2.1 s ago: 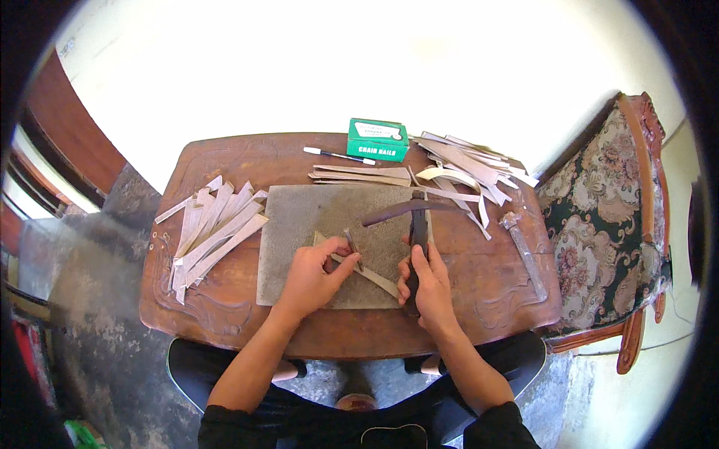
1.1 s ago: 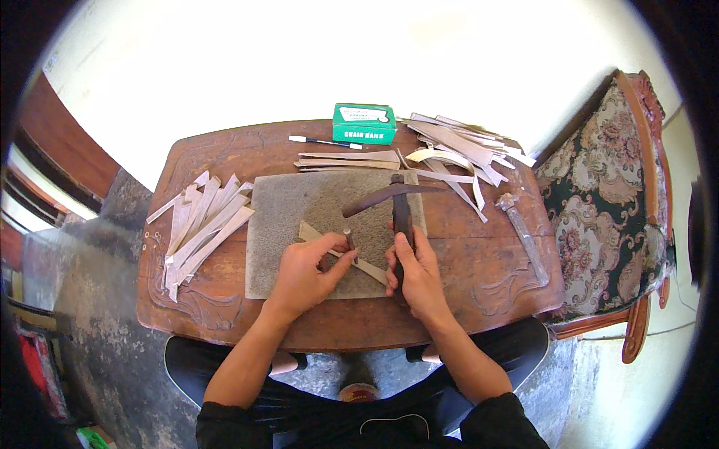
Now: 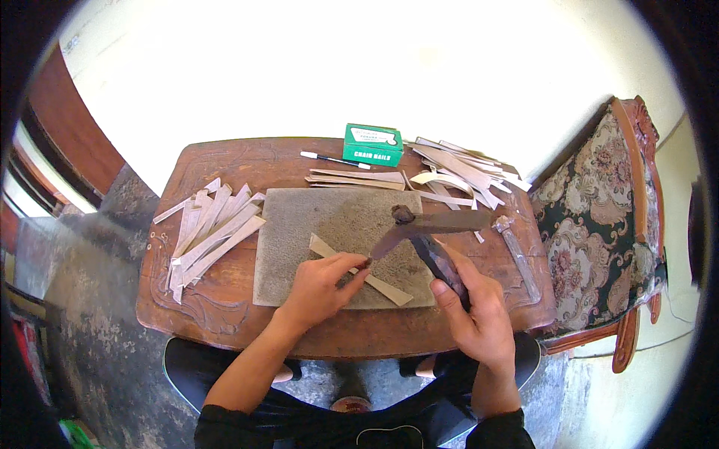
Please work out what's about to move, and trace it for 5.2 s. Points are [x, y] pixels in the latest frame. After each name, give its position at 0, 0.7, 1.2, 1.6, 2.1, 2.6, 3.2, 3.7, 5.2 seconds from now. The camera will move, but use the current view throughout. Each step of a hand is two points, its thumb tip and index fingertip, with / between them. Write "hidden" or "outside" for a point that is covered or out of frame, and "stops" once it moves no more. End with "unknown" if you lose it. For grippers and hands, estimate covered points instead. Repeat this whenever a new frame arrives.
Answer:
dark-handled hammer with curved head: [425, 242] [428, 236] [421, 241] [415, 237] [409, 231] [407, 232] [407, 232] [406, 231] [430, 237]
small metal punch: [366, 264] [367, 263] [366, 262] [365, 264] [347, 246] [353, 252] [368, 262] stops
left hand: [366, 274]/[364, 260] [365, 276]/[363, 261] [366, 275]/[363, 260] [364, 276]/[361, 261] [353, 263]/[350, 257] [358, 267]/[354, 262] [366, 277]/[363, 265] stops
right hand: [435, 286]/[438, 245] [436, 281]/[443, 230] [431, 283]/[436, 235] [424, 277]/[428, 244] [407, 253]/[395, 247] [405, 255]/[395, 252] [404, 254]/[395, 254] [404, 254]/[396, 255] [436, 282]/[441, 227]

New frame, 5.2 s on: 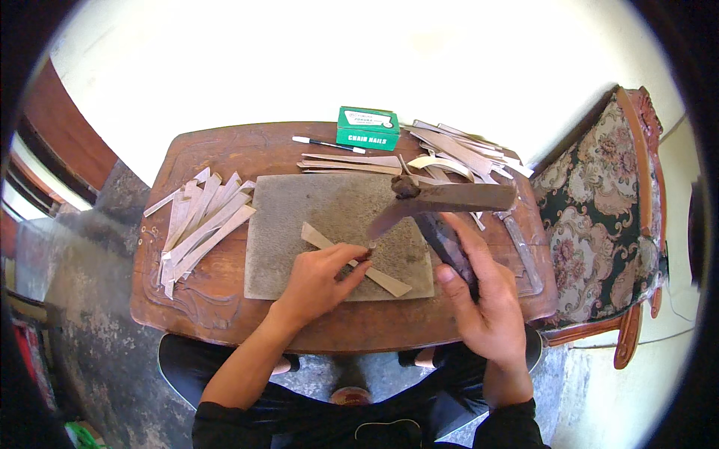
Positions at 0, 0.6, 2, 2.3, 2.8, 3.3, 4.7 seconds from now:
dark-handled hammer with curved head: [429, 224] [428, 207] [406, 217] [406, 216] [436, 203] [424, 230] [423, 232]
right hand: [435, 273]/[441, 213] [427, 234]/[410, 224] [404, 240]/[392, 231] [403, 240]/[391, 233] [435, 246]/[436, 219] [441, 276]/[443, 224] [442, 277]/[443, 226]

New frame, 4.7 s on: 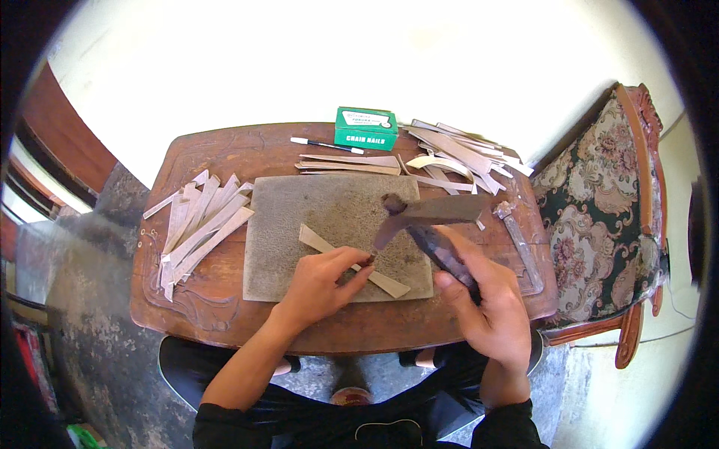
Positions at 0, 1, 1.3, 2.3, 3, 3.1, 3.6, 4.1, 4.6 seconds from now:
dark-handled hammer with curved head: [420, 233] [412, 219] [410, 220] [405, 220] [440, 230] [432, 230] [450, 232] [425, 237] [436, 213]
small metal punch: [370, 258] [356, 245] [361, 250] [375, 257] stops
right hand: [440, 279]/[441, 227] [412, 242]/[398, 234] [409, 242]/[396, 238] [404, 244]/[394, 236] [451, 272]/[458, 219] [449, 278]/[453, 222] [456, 281]/[464, 224] [448, 282]/[453, 225] [432, 258]/[426, 239]

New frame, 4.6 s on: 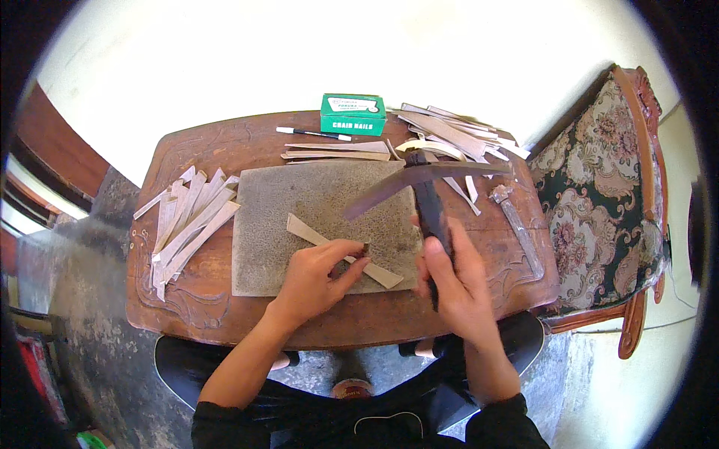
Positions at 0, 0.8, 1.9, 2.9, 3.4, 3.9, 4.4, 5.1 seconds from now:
dark-handled hammer with curved head: [427, 199] [401, 207] [442, 222] [446, 229] [451, 227] [429, 233] [435, 192] [405, 207]
right hand: [424, 247]/[417, 226] [402, 234]/[389, 233] [453, 271]/[453, 236] [454, 277]/[456, 235] [459, 277]/[463, 231] [449, 279]/[452, 238] [437, 227]/[419, 221] [406, 231]/[394, 238]

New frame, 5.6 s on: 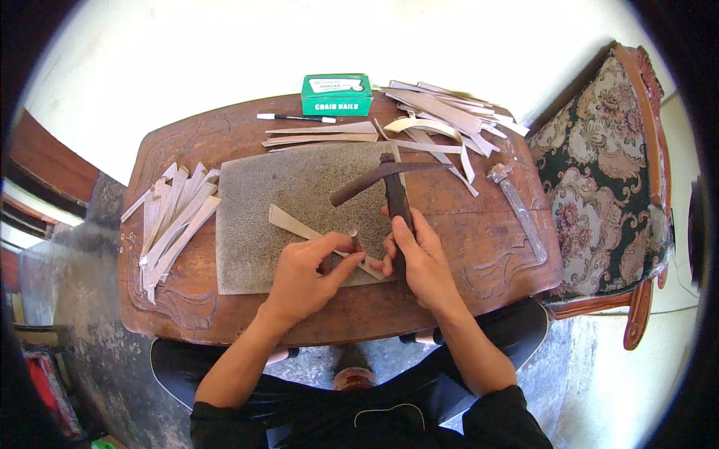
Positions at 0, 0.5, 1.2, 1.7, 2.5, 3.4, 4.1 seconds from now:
dark-handled hammer with curved head: [394, 191] [394, 188] [444, 210] [418, 234] [435, 224] [397, 185] [409, 185]
right hand: [395, 217]/[382, 221] [397, 216]/[386, 219] [459, 266]/[462, 208] [446, 289]/[451, 229] [446, 286]/[451, 225] [398, 211]/[382, 210] [406, 211]/[390, 206]

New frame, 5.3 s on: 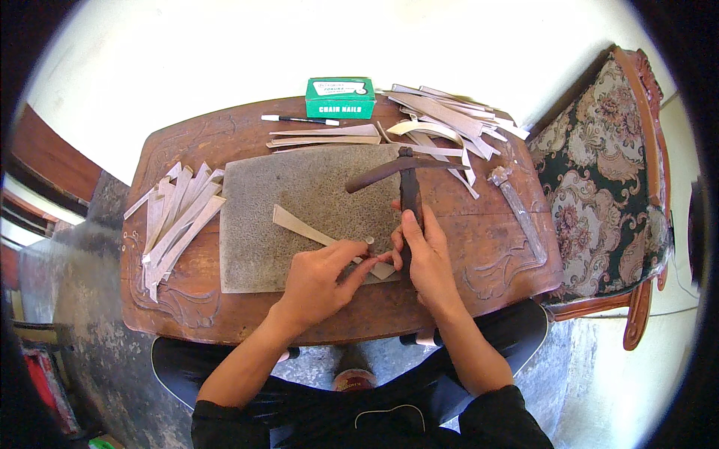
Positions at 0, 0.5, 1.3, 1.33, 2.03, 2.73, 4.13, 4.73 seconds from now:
dark-handled hammer with curved head: [409, 186] [429, 174] [455, 225] [456, 225] [443, 223] [449, 222] [403, 190] [401, 191]
right hand: [407, 209]/[392, 204] [430, 205]/[415, 195] [471, 279]/[472, 226] [470, 280]/[472, 226] [464, 272]/[465, 216] [462, 275]/[464, 223] [406, 216]/[395, 225] [403, 215]/[395, 225]

